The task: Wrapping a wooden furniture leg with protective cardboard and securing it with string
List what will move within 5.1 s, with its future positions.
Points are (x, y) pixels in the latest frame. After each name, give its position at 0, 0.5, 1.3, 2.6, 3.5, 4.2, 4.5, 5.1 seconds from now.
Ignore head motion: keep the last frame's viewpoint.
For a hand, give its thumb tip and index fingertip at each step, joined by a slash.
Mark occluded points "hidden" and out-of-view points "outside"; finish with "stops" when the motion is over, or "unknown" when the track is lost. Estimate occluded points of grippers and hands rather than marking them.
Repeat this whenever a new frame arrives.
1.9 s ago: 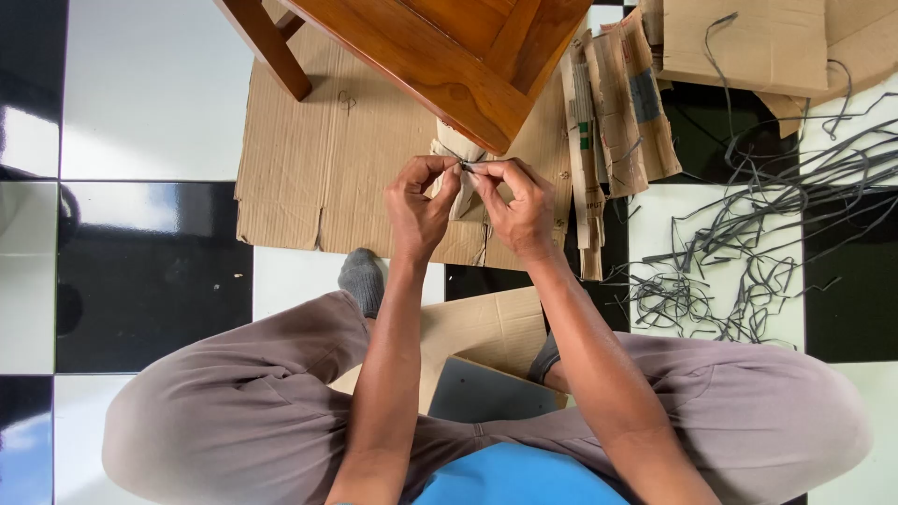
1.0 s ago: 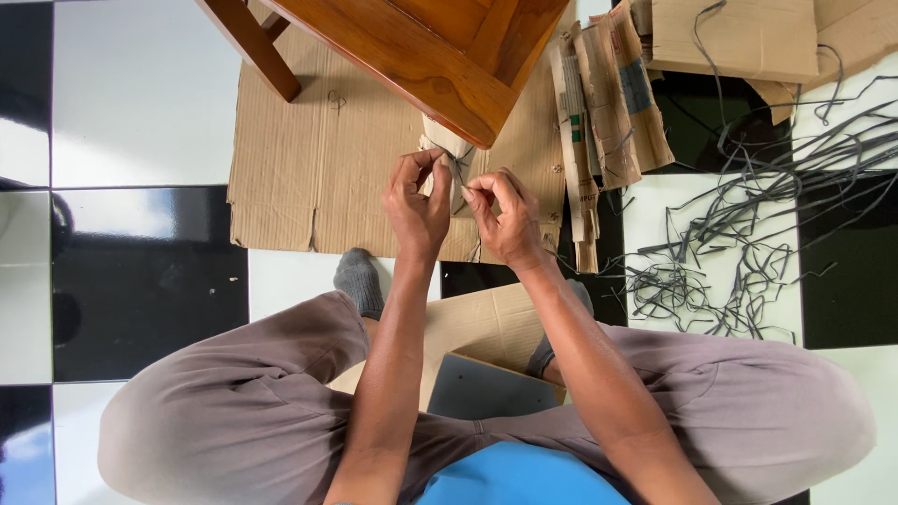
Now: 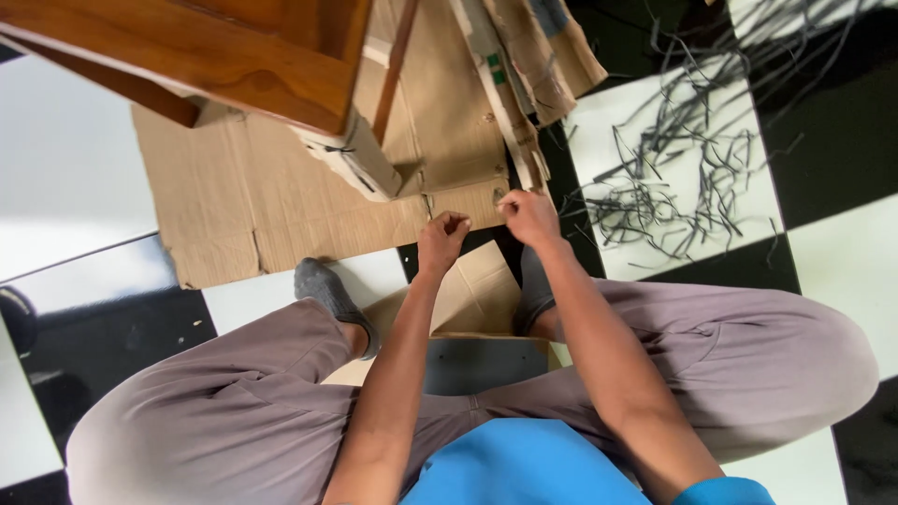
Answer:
black string piece: hidden (520, 206) (447, 193) (393, 150) (331, 138) (387, 173) (386, 172) (361, 173)
left hand: (468, 223)/(465, 222) (475, 249)/(474, 246) (409, 182)/(414, 190) (341, 140)/(343, 126) (314, 144)/(325, 153) (372, 170)/(375, 169) (375, 172)/(378, 174) (365, 184)/(368, 188)
right hand: (504, 208)/(501, 208) (531, 226)/(529, 216) (480, 197)/(482, 201) (377, 122)/(374, 120) (407, 124)/(407, 127) (397, 167)/(392, 171) (387, 174)/(384, 182) (367, 179)/(373, 178)

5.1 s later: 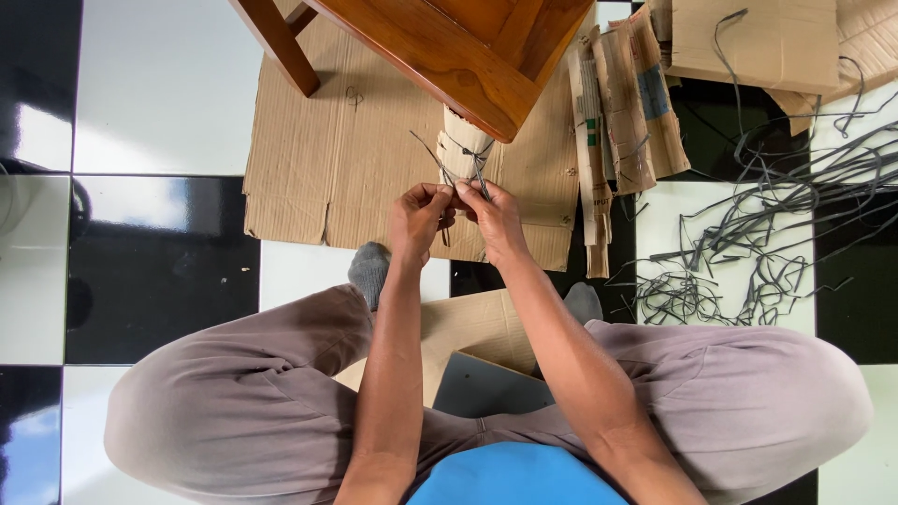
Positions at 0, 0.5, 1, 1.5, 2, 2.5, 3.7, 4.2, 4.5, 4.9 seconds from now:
black string piece: (449, 178) (452, 181) (452, 182) (455, 182) (456, 178) (452, 184) (455, 179) (460, 174) (459, 171) (471, 171)
left hand: (449, 190)/(449, 194) (457, 189)/(455, 184) (456, 188)/(449, 191) (458, 189)/(451, 190) (441, 178)/(439, 176) (453, 186)/(449, 193) (460, 198)/(453, 184) (444, 181)/(436, 193) (424, 170)/(426, 187) (415, 149)/(421, 165)
right hand: (454, 186)/(458, 187) (456, 188)/(460, 192) (466, 185)/(468, 190) (468, 192)/(464, 196) (457, 193)/(456, 197) (458, 196)/(450, 189) (463, 187)/(461, 191) (485, 171)/(477, 169) (481, 174)/(474, 175) (488, 177)/(478, 181)

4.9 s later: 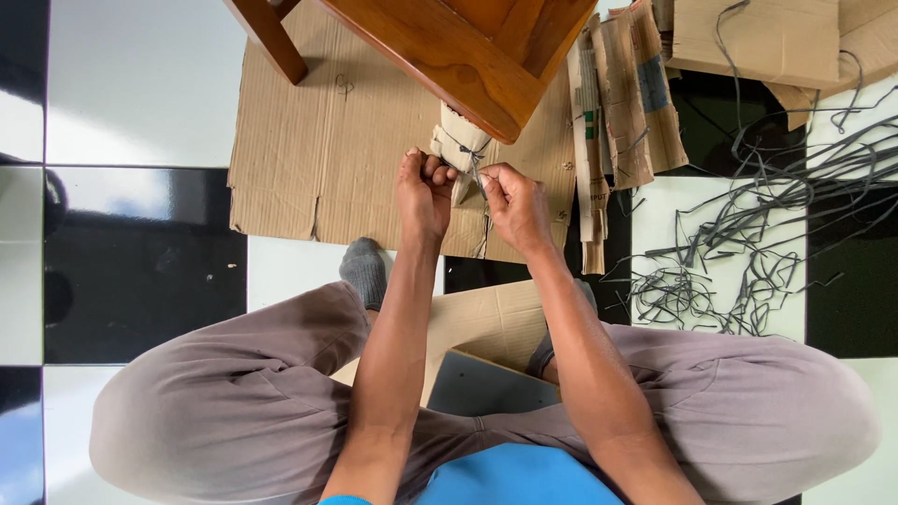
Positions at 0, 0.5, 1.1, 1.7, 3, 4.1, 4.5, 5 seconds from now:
left hand: (410, 149)/(416, 167) (405, 150)/(410, 166) (467, 181)/(460, 187) (475, 186)/(475, 190) (474, 204)/(473, 198) (461, 171)/(462, 176) stops
right hand: (485, 179)/(475, 184) (488, 183)/(478, 185) (485, 189)/(479, 194) (477, 201)/(473, 206) (474, 183)/(469, 182) (468, 183)/(467, 181) (475, 176)/(478, 178) (474, 183)/(465, 177)

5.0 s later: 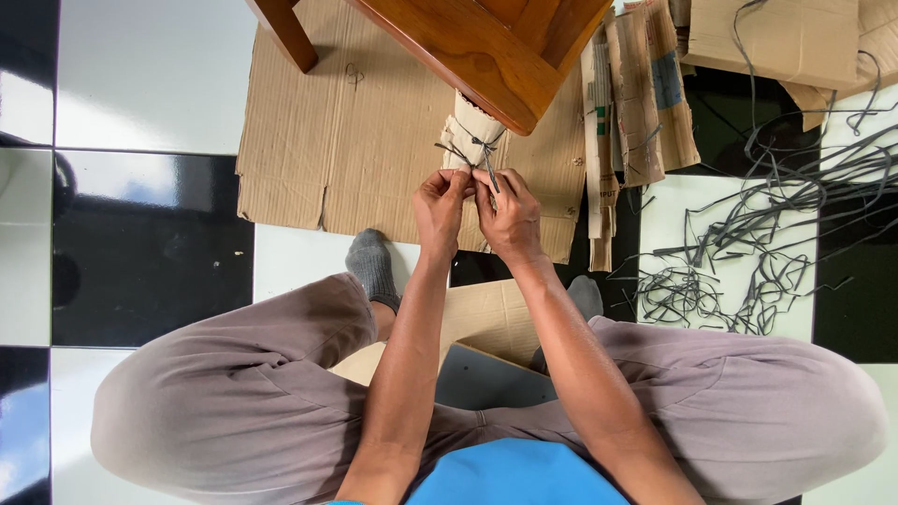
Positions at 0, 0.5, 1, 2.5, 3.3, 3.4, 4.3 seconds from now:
black string piece: (470, 166) (472, 166) (473, 167) (479, 176) (479, 182) (476, 197) (476, 197)
left hand: (466, 169)/(467, 180) (467, 182)/(463, 175) (466, 175)/(467, 173) (449, 155)/(443, 157) (471, 182)/(467, 189) (476, 190)/(471, 198) (535, 270)/(534, 265)
right hand: (481, 182)/(472, 175) (480, 180)/(475, 175) (477, 179)/(476, 173) (486, 200)/(490, 206) (495, 222)/(488, 224) (497, 225)/(494, 227) (633, 268)/(636, 263)

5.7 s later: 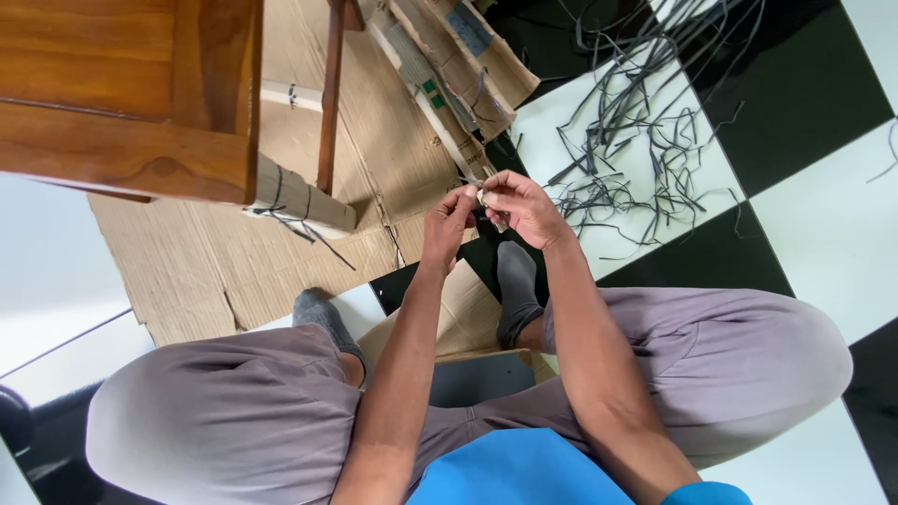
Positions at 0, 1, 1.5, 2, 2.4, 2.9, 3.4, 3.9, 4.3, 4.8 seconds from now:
black string piece: (478, 194) (500, 160) (510, 165) (474, 203) (450, 197) (402, 204) (330, 246) (291, 196) (298, 197) (354, 213)
left hand: (474, 191)/(478, 189) (461, 194)/(462, 189) (484, 208)/(480, 195) (458, 195)/(460, 191) (398, 192)/(418, 185) (392, 197)/(410, 194) (303, 223)/(316, 217) (307, 181)/(302, 161) (284, 209)/(289, 201) (342, 215)/(343, 216)
right hand: (489, 198)/(486, 183) (507, 165)/(507, 163) (524, 168)/(523, 165) (490, 203)/(490, 203) (492, 196)/(496, 197) (411, 206)/(410, 200) (418, 161)/(421, 169) (331, 151)/(338, 158) (348, 164)/(358, 171) (361, 202)/(366, 207)

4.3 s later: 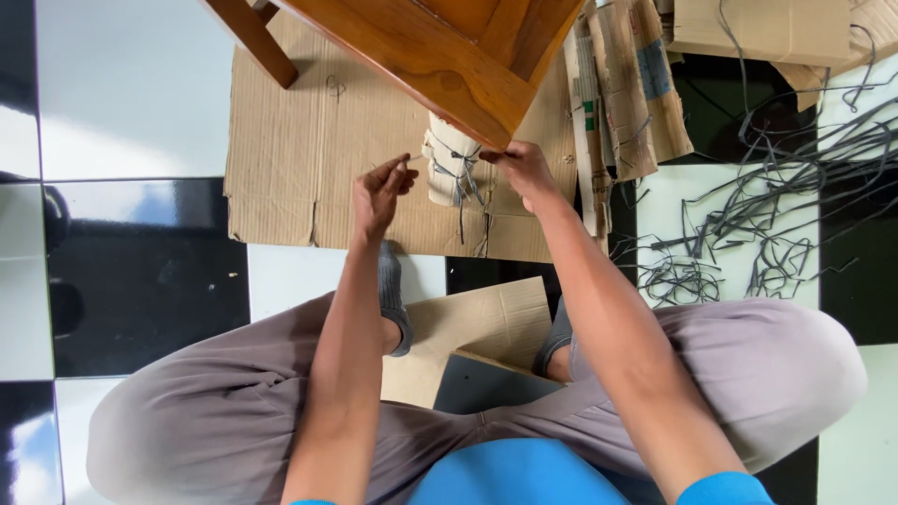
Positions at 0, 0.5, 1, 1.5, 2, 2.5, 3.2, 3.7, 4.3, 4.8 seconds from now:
black string piece: (420, 157) (462, 196) (467, 203) (464, 209) (473, 196) (473, 193) (469, 193) (471, 190) (470, 189) (471, 183)
left hand: (402, 164)/(407, 157) (448, 192)/(448, 192) (466, 193)/(462, 193) (469, 200)/(466, 196) (475, 197)/(472, 195) (473, 202)/(468, 199) (446, 179)/(457, 189) (462, 187)/(462, 188) (467, 197)/(460, 188) (458, 188)/(454, 189)
right hand: (484, 147)/(489, 158) (478, 190)/(477, 196) (473, 211)/(468, 214) (470, 216)/(465, 220) (475, 194)/(476, 188) (474, 190)/(475, 185) (473, 192)/(471, 190) (473, 192)/(472, 189) (470, 195)/(470, 190) (493, 184)/(495, 182)

